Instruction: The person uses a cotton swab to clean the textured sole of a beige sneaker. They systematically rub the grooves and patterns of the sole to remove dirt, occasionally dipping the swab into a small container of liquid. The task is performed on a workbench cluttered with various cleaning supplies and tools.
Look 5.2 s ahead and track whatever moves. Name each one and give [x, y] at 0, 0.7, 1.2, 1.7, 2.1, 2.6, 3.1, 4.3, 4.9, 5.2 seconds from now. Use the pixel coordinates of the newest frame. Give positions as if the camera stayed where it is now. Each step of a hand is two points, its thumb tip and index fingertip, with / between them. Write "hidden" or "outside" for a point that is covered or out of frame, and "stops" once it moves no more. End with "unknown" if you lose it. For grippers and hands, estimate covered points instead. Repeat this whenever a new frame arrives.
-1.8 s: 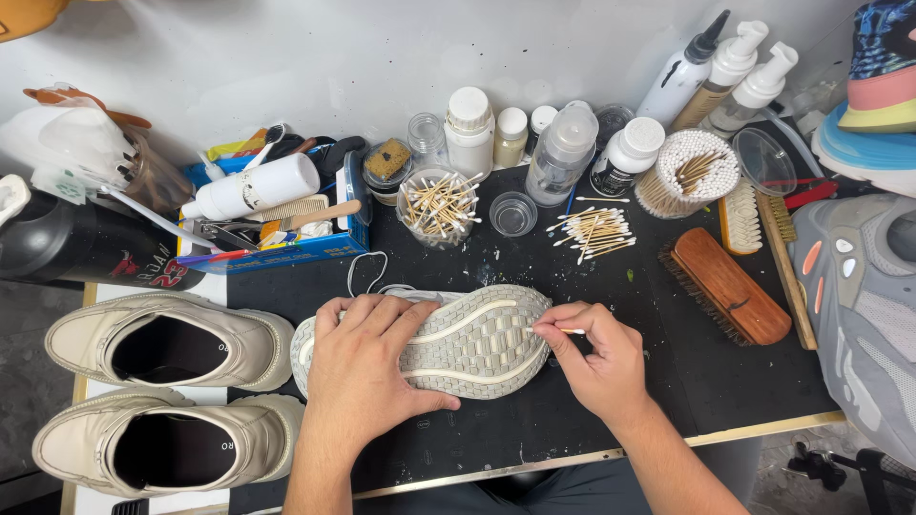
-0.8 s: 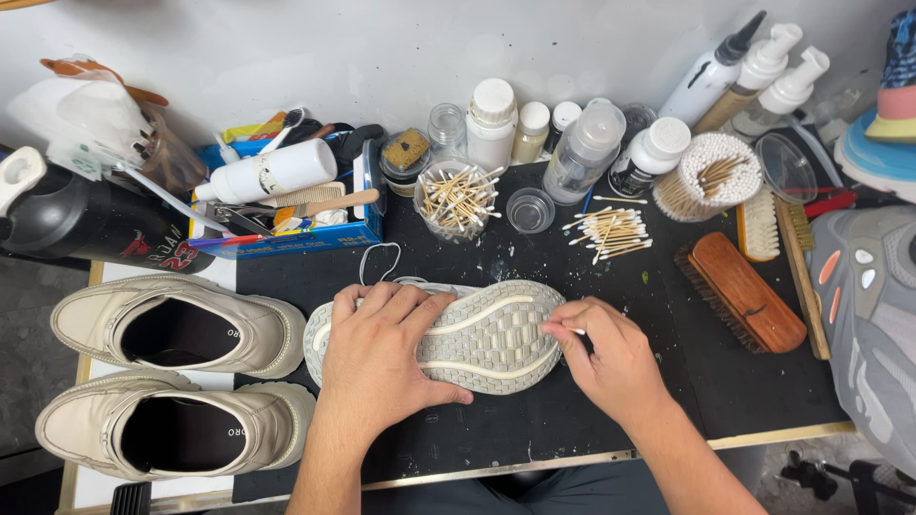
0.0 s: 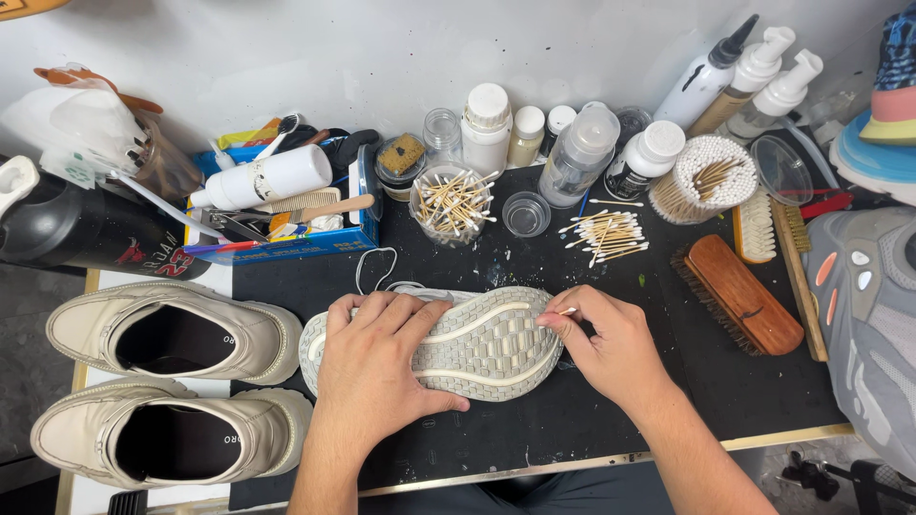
wooden cotton swab: [558, 318] [561, 324] [568, 330] [568, 329] [560, 328] [566, 336] [567, 358] [568, 291] [569, 268] [559, 346]
left hand: [463, 416]/[445, 305] [465, 415]/[447, 304] [464, 417]/[446, 304] [467, 416]/[448, 303] [468, 416]/[447, 305] [467, 418]/[446, 306] [466, 416]/[453, 298] [508, 406]/[497, 261] stops
right hand: [546, 316]/[552, 316] [547, 323]/[560, 326] [555, 330]/[567, 331] [555, 328]/[567, 329] [546, 330]/[561, 330] [558, 338]/[568, 332] [553, 358]/[555, 348] [564, 294]/[559, 283] [567, 268]/[567, 258] [549, 347]/[548, 335]

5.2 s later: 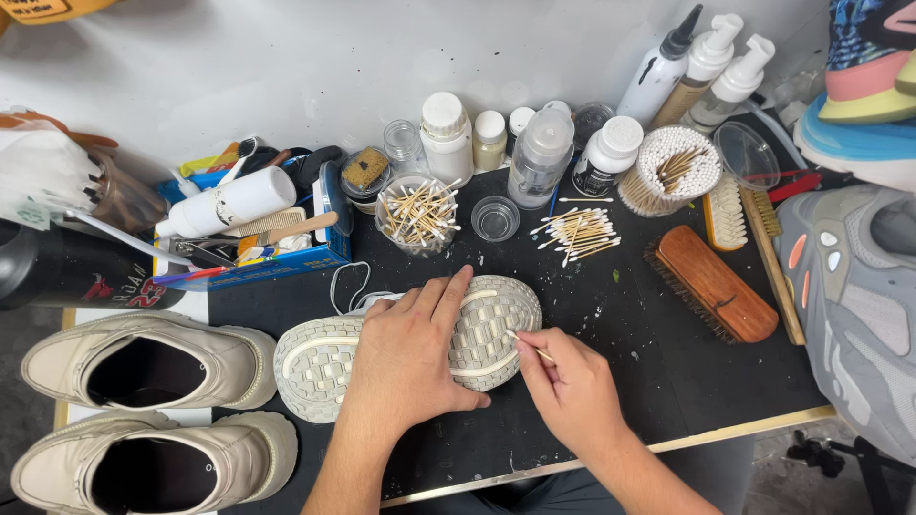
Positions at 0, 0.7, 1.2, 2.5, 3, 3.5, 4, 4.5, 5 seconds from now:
wooden cotton swab: [532, 348] [529, 349] [530, 353] [530, 354] [540, 344] [540, 318] stops
right hand: [523, 349]/[521, 337] [515, 345]/[520, 340] [521, 353]/[524, 347] [518, 354]/[526, 352] [527, 342]/[528, 340] [529, 322]/[528, 314] [522, 331]/[520, 321] stops

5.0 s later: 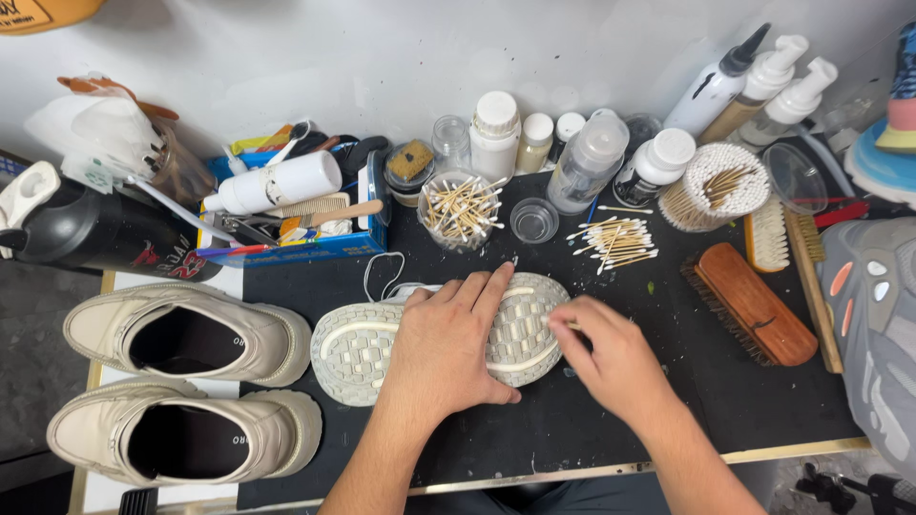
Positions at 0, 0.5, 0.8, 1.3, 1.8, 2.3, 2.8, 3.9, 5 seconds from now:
wooden cotton swab: [568, 323] [568, 331] [563, 321] [547, 318] [550, 327] [557, 340] [550, 349] stops
right hand: [553, 333]/[552, 321] [553, 338]/[554, 328] [552, 331]/[551, 320] [543, 330]/[549, 320] [545, 335]/[554, 325] [548, 347]/[551, 337] [541, 352]/[555, 348] [543, 360]/[556, 351] [547, 361]/[555, 350]

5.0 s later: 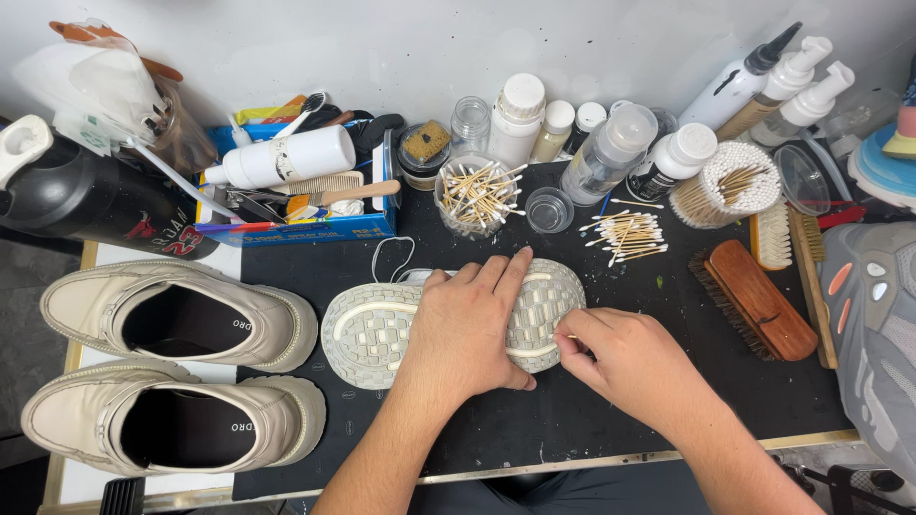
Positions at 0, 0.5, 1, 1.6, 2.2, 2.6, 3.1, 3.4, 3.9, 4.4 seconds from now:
wooden cotton swab: [568, 336] [572, 319] [554, 327] [556, 333] [561, 337] [524, 185] hidden hidden hidden hidden
wooden cotton swab: hidden hidden hidden hidden hidden hidden hidden [628, 262] [637, 261] [556, 208]
left hand: [522, 397]/[520, 250] [524, 397]/[523, 250] [521, 398]/[522, 250] [522, 395]/[525, 248] [524, 395]/[526, 249] [525, 395]/[525, 254] [528, 395]/[528, 245] [537, 402]/[518, 257] [536, 361]/[497, 277] [536, 343]/[493, 282]
right hand: [561, 348]/[570, 338] [561, 326]/[568, 318] [549, 337]/[553, 329] [551, 340]/[558, 337] [560, 339]/[567, 329] [519, 198]/[524, 147] [636, 263]/[636, 246] [637, 274]/[629, 256] [631, 263]/[629, 249] [555, 216]/[560, 210]

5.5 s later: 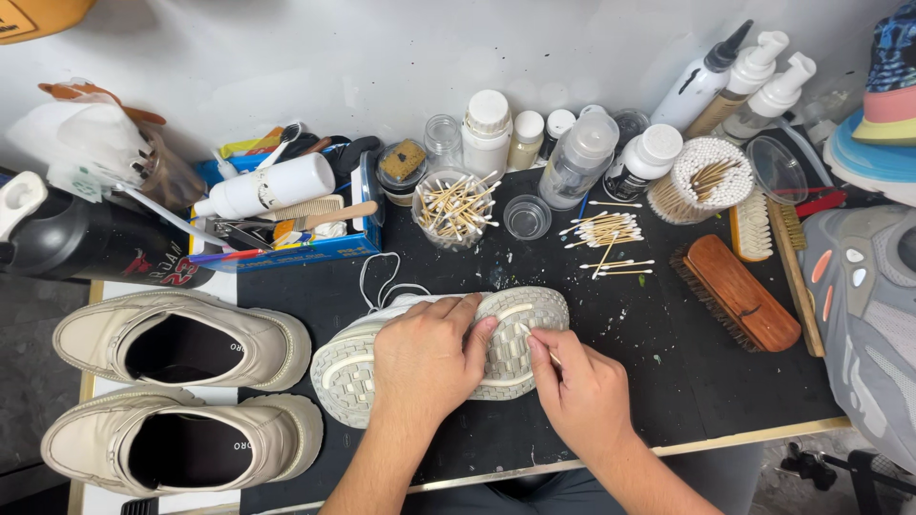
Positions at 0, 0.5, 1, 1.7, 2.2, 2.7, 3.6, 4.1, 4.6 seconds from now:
wooden cotton swab: [541, 348] [538, 360] [538, 362] [535, 359] [534, 343] [536, 356] [528, 329] [538, 366] [531, 358]
left hand: [493, 318]/[477, 298] [491, 318]/[476, 300] [491, 318]/[475, 301] [491, 321]/[475, 300] [489, 322]/[473, 300] [480, 324]/[461, 302] [481, 305]/[457, 293] stops
right hand: [533, 342]/[538, 336] [527, 358]/[533, 354] [525, 355]/[533, 353] [525, 355]/[533, 356] [525, 340]/[533, 343] [525, 349]/[532, 353] [516, 324]/[523, 314] [526, 365]/[531, 353] [519, 354]/[526, 344]

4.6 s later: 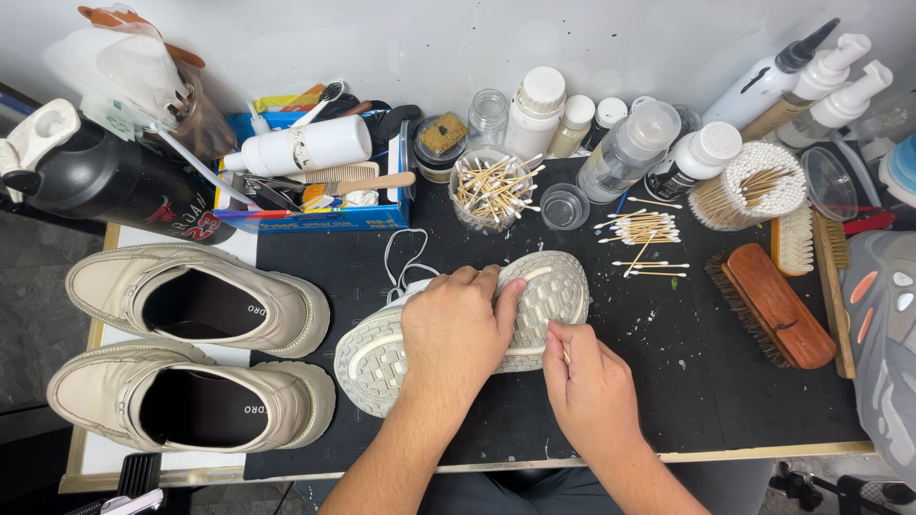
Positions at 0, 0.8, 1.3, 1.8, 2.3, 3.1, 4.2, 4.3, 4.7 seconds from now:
wooden cotton swab: [561, 346] [557, 345] [557, 330] [557, 330] [560, 338] [578, 213] [557, 325] [561, 344] [560, 344]
right hand: [548, 341]/[557, 331] [546, 337]/[556, 331] [547, 329]/[557, 323] [547, 327]/[558, 327] [549, 336]/[557, 330] [578, 213]/[579, 210] [549, 330]/[557, 324] [551, 340]/[558, 334] [551, 338]/[560, 336]

